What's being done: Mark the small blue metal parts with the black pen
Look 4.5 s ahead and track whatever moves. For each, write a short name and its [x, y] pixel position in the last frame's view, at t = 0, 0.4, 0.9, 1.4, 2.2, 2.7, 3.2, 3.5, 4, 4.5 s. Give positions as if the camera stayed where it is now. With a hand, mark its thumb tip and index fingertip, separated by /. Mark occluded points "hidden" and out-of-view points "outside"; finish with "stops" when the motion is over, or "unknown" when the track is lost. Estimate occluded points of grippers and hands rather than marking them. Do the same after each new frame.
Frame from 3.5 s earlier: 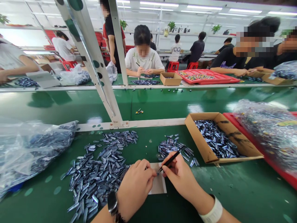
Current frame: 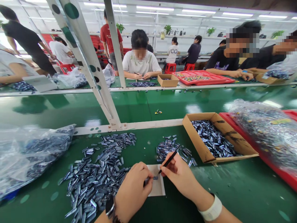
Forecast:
black pen-like tool: [168, 161] [168, 161] [168, 162] [188, 148] [173, 156] [172, 157] [174, 156] [169, 162] stops
small blue metal part: [155, 178] [155, 178] [155, 177] [172, 153] hidden hidden hidden hidden hidden hidden
left hand: [147, 180]/[152, 183] [147, 181]/[153, 183] [148, 181]/[155, 184] [125, 160]/[124, 160] [150, 178]/[152, 180] [148, 181]/[152, 185] [151, 181]/[151, 188] [149, 181]/[152, 187] [149, 181]/[153, 185] [150, 181]/[157, 184]
right hand: [160, 166]/[166, 163] [160, 169]/[163, 164] [161, 171]/[162, 165] [174, 151]/[179, 150] [162, 163]/[168, 160] [162, 163]/[168, 160] [165, 160]/[170, 158] [161, 167]/[166, 164] [160, 169]/[165, 165] [162, 170]/[164, 166]

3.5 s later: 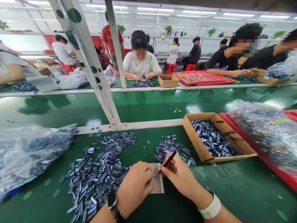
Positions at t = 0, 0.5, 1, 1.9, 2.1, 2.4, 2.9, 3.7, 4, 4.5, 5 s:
black pen-like tool: [168, 161] [168, 161] [167, 162] [185, 152] [174, 157] [174, 157] [171, 157] [171, 157] [170, 159] [168, 162] [168, 163]
small blue metal part: [155, 177] [156, 177] [157, 176] [168, 160] hidden hidden hidden hidden hidden hidden hidden
left hand: [149, 179]/[151, 185] [148, 180]/[152, 183] [149, 179]/[156, 183] [114, 153]/[119, 150] [115, 155]/[119, 154] [116, 151]/[119, 151] [150, 178]/[157, 181] [148, 180]/[154, 186] [148, 180]/[153, 186] [148, 180]/[153, 186] [149, 181]/[155, 184]
right hand: [160, 165]/[166, 163] [159, 167]/[164, 164] [161, 169]/[163, 165] [174, 154]/[179, 152] [166, 162]/[170, 159] [165, 163]/[169, 159] [163, 163]/[167, 160] [163, 159]/[169, 158] [162, 163]/[167, 161] [161, 169]/[165, 165] [162, 170]/[164, 166]

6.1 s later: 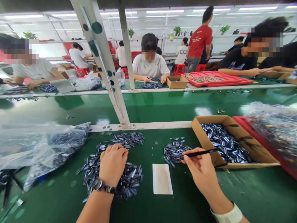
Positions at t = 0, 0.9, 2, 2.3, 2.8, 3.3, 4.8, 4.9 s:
black pen-like tool: [200, 153] [180, 159] [176, 163] stops
left hand: [125, 151]/[127, 153] [156, 180]/[161, 183] [156, 179]/[160, 184] [157, 179]/[160, 184] [157, 179]/[161, 184] [157, 178]/[161, 182] [158, 179]/[163, 184] [157, 179]/[164, 184]
right hand: [185, 155]/[190, 154] [171, 164]/[175, 163] [168, 168]/[173, 166] [168, 170]/[172, 166] [169, 170]/[172, 166] stops

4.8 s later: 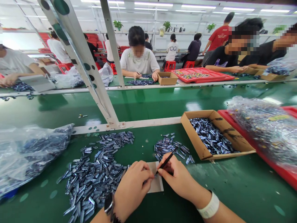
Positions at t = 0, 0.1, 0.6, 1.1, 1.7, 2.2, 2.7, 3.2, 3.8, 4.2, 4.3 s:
black pen-like tool: [166, 162] [166, 162] [175, 154] [186, 147] [170, 156] [169, 157] [168, 157] [168, 156] [168, 158] [169, 156] [171, 155]
small blue metal part: [155, 175] [155, 175] [161, 162] hidden hidden hidden hidden hidden hidden hidden hidden
left hand: [148, 178]/[153, 183] [147, 178]/[154, 182] [142, 173]/[150, 169] [109, 159]/[113, 161] [147, 173]/[151, 178] [147, 179]/[151, 180] stops
right hand: [159, 170]/[160, 166] [159, 170]/[160, 166] [165, 157]/[170, 155] [172, 151]/[176, 149] [162, 162]/[165, 159] [162, 164]/[164, 160] [162, 164]/[164, 160] [162, 163]/[165, 160] [162, 163]/[164, 160] [162, 161]/[166, 158] [161, 161]/[166, 159]

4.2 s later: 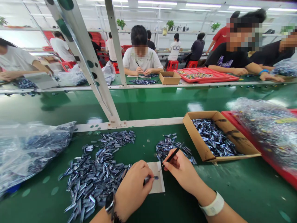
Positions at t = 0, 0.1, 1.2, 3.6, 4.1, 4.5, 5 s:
black pen-like tool: [171, 157] [173, 155] [167, 163] hidden [170, 159] stops
right hand: [163, 161]/[168, 158] [163, 161]/[168, 159] [160, 171]/[161, 168] unknown

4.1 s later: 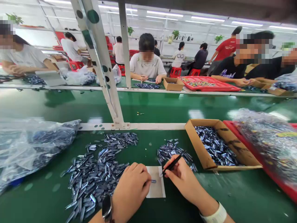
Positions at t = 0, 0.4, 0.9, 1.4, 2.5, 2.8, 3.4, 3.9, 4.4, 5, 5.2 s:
black pen-like tool: [173, 164] [172, 164] [171, 164] [169, 166] [168, 167] [169, 167] [192, 153] [172, 164] stops
small blue metal part: [153, 181] [155, 181] [156, 181] [156, 182] [157, 181] [157, 181] [175, 156] hidden hidden hidden hidden
left hand: [146, 180]/[149, 184] [148, 183]/[151, 187] [148, 183]/[152, 188] [148, 182]/[152, 188] [148, 184]/[156, 186] [148, 184]/[156, 187] [124, 164]/[126, 165] [141, 174]/[145, 178] [147, 180]/[152, 182] [149, 181]/[152, 186] [148, 181]/[152, 186]
right hand: [165, 171]/[168, 166] [165, 169]/[168, 166] [163, 167]/[168, 165] [161, 170]/[166, 168] [163, 174]/[163, 170] [163, 173]/[165, 169] [180, 153]/[186, 152] [165, 168]/[168, 165] stops

